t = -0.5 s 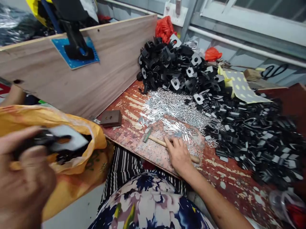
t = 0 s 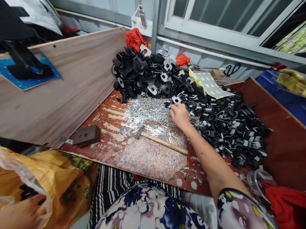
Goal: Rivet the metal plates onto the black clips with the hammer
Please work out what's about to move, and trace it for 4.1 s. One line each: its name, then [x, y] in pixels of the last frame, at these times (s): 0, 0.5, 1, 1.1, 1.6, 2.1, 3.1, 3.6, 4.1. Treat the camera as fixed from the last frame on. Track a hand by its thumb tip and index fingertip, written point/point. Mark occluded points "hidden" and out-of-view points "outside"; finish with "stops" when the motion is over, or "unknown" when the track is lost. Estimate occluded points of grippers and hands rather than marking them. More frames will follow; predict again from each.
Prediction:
black clip with holed plate: [176, 100] [179, 100] [177, 100] [174, 106] [145, 161] [157, 160] [155, 156] [153, 156] [152, 159]
small black clip lever: hidden hidden hidden hidden [201, 130] [186, 138] [155, 161] [153, 162] [151, 164]
right hand: [171, 111]/[170, 108] [185, 103]/[183, 103] [182, 102]/[180, 100] [179, 111]/[171, 109] [203, 135]/[196, 128] [188, 138]/[183, 136] [160, 157]/[154, 154] [159, 154]/[154, 152] [156, 160]/[149, 156]

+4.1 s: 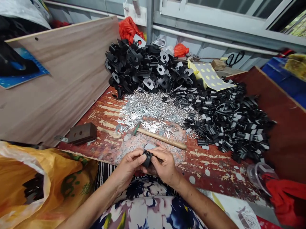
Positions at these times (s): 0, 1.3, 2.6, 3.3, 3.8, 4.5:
black clip with holed plate: [148, 155] [150, 152] [140, 151] [127, 147] [126, 150] [127, 148]
left hand: [148, 156]/[148, 162] [149, 158]/[147, 162] [137, 157]/[130, 166] [125, 145]/[128, 151] [125, 147]/[129, 150] [123, 147]/[126, 149]
right hand: [152, 155]/[144, 152] [184, 134]/[184, 134] [151, 120]/[146, 122] [134, 148]/[126, 143] [131, 151]/[124, 152] [126, 153]/[129, 157]

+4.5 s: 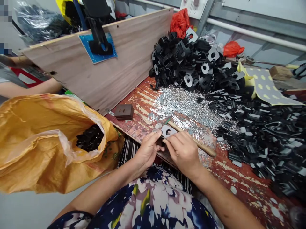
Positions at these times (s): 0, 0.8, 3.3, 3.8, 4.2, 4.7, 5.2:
black clip with holed plate: [188, 80] [188, 80] [192, 82] [160, 138] [159, 136] [184, 144] [179, 145]
small black clip lever: hidden hidden hidden hidden [253, 146] [192, 150] [183, 151]
right hand: [166, 139]/[166, 143] [189, 137]/[193, 138] [192, 68]/[194, 69] [214, 142]/[208, 132] [251, 148]/[256, 145] [199, 144]/[195, 141] [188, 151]/[180, 145]

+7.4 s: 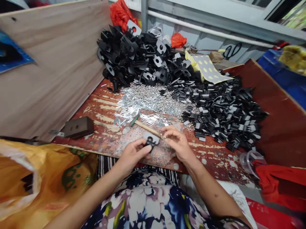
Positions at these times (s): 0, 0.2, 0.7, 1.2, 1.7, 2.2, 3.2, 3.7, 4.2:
wooden-handled hammer: [153, 131] [153, 131] [153, 131] [153, 131] [153, 131] [153, 131] [153, 131] [150, 131] [159, 134]
black clip with holed plate: [150, 141] [150, 141] [147, 144] [148, 145] [147, 145] [139, 143] [137, 143] [122, 161] [114, 168]
left hand: [152, 148]/[150, 150] [154, 144]/[150, 149] [151, 147]/[143, 154] [149, 151]/[140, 159] [145, 147]/[137, 154] [131, 138]/[134, 142] [136, 139]/[137, 143] [113, 160]/[121, 160] [108, 162]/[111, 158]
right hand: [164, 140]/[164, 139] [153, 150]/[152, 148] [154, 149]/[149, 149] [157, 150]/[151, 149] [176, 130]/[172, 129] [176, 134]/[176, 133] [138, 145]/[137, 148] [149, 141]/[143, 137] [160, 140]/[160, 134]

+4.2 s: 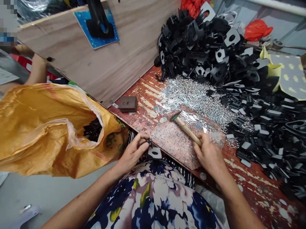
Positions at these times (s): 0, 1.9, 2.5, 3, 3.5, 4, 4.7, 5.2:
wooden-handled hammer: [193, 135] [179, 145] stops
black clip with holed plate: hidden hidden [229, 102] [188, 136] [184, 143] [181, 139] [204, 147] [200, 147]
small black clip lever: hidden hidden hidden hidden [246, 132] [213, 145] [205, 153] [199, 153]
right hand: [196, 143]/[196, 137] [213, 82]/[214, 71] [235, 103]/[237, 92] [194, 131]/[191, 120] [255, 138]/[248, 130] [224, 156]/[213, 143] [207, 147]/[202, 141] [203, 150]/[197, 142]

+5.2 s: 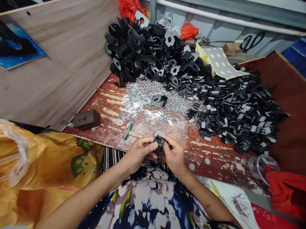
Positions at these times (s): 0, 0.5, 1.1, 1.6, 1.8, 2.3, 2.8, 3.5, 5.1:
wooden-handled hammer: [138, 135] [138, 135] [138, 135] [138, 135] [138, 135] [138, 135] [138, 135] [138, 135] [145, 139]
black clip with holed plate: [159, 140] [155, 142] [156, 139] [158, 139] [156, 139] [145, 135] [140, 136] [128, 145] outside
left hand: [159, 145]/[159, 147] [158, 145]/[156, 149] [157, 145]/[154, 148] [158, 145]/[149, 151] [154, 143]/[146, 149] [139, 132]/[142, 139] [137, 135]/[140, 140] [125, 147]/[126, 148] outside
right hand: [163, 141]/[156, 136] [158, 149]/[152, 142] [183, 124]/[178, 124] [180, 126]/[174, 122] [181, 121]/[178, 122] [164, 135]/[155, 135] [148, 141]/[137, 143] [130, 152]/[125, 153] [148, 143]/[144, 135]

